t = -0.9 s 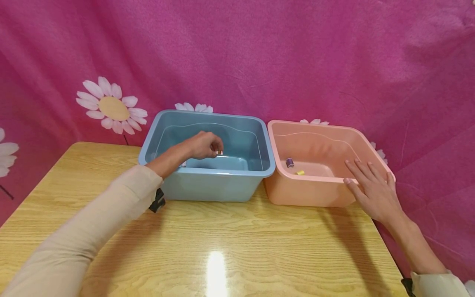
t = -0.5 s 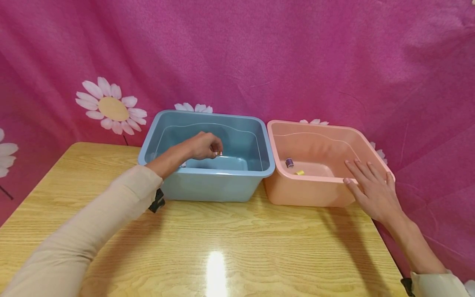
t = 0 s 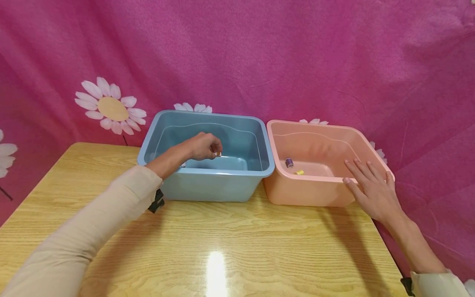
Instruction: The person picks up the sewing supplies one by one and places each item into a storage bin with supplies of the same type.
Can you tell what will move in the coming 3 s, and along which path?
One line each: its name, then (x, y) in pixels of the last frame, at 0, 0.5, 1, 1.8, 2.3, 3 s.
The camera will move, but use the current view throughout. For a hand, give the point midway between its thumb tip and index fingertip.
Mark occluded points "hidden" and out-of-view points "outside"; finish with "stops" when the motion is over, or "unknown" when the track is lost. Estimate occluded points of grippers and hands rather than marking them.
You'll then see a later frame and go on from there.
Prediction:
small pink sewing clip: (218, 154) (215, 167) stops
left hand: (222, 156) (222, 155) (222, 154) (225, 149) (223, 141) unknown

